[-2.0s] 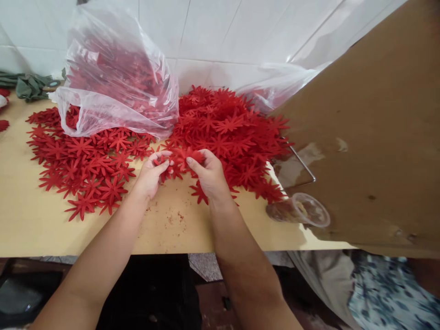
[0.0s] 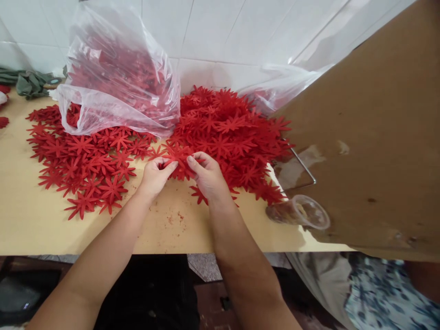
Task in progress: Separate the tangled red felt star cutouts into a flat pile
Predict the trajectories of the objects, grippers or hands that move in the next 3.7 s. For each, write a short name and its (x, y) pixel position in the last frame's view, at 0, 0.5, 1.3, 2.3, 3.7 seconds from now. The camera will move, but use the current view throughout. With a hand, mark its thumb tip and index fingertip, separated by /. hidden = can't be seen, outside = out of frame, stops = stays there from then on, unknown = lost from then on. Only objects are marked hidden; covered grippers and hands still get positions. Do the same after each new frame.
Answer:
stack of red felt star cutouts: (178, 159) (171, 156) (167, 153) (180, 160) (166, 150)
left hand: (181, 162)/(177, 166) (176, 158)/(172, 161) (174, 159)/(168, 159) (184, 164)/(180, 162) (172, 157)/(165, 158)
right hand: (187, 159)/(192, 162) (199, 155)/(198, 154) (204, 151)/(205, 145) (189, 157)/(193, 165) (201, 150)/(203, 161)

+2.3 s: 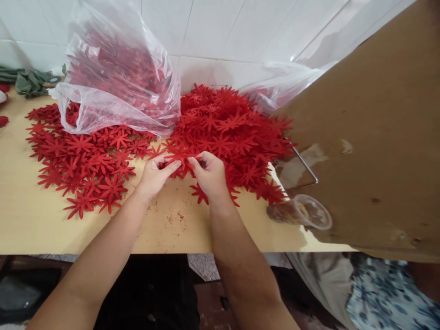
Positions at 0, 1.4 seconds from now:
stack of red felt star cutouts: (179, 159) (165, 149)
left hand: (183, 163)/(180, 161) (171, 156)/(164, 157)
right hand: (188, 156)/(192, 165) (200, 149)/(203, 161)

